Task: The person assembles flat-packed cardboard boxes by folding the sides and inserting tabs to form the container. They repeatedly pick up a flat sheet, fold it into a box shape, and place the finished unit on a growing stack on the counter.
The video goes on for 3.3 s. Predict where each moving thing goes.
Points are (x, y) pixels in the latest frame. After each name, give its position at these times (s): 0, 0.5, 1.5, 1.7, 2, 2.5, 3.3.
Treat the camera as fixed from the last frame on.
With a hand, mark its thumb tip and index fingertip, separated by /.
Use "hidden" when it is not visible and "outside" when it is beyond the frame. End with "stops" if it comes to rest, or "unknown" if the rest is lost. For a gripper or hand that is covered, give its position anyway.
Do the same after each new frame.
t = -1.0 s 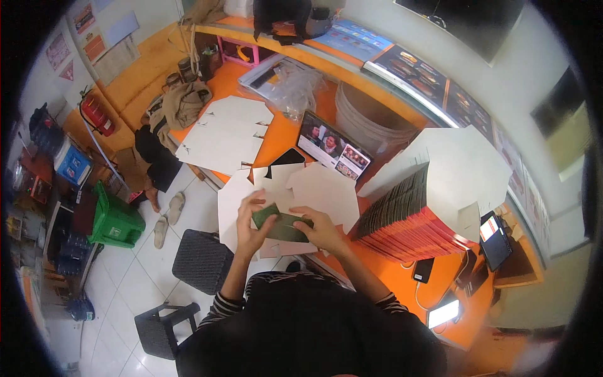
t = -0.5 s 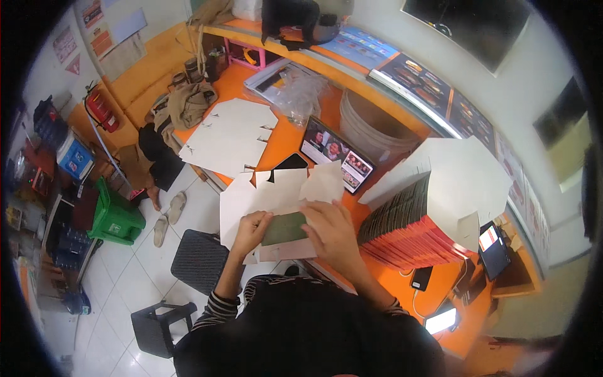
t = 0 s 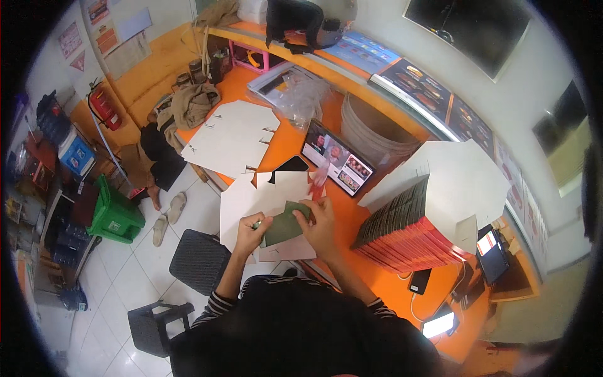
red and green cardboard food box with white interior: (285, 210) (299, 201) (462, 208) (455, 204) (454, 210) (451, 207) (446, 213)
left hand: (271, 218)/(263, 231) (306, 230)/(305, 228) (427, 222)/(433, 207) (423, 221)/(415, 216) (422, 221)/(410, 220) (419, 218)/(411, 219) (431, 207)/(442, 185)
right hand: (293, 217)/(300, 205) (314, 228)/(343, 190) (496, 232)/(485, 227) (492, 237)/(480, 233) (474, 261)/(476, 252) (464, 262)/(470, 260) (477, 229)/(475, 232)

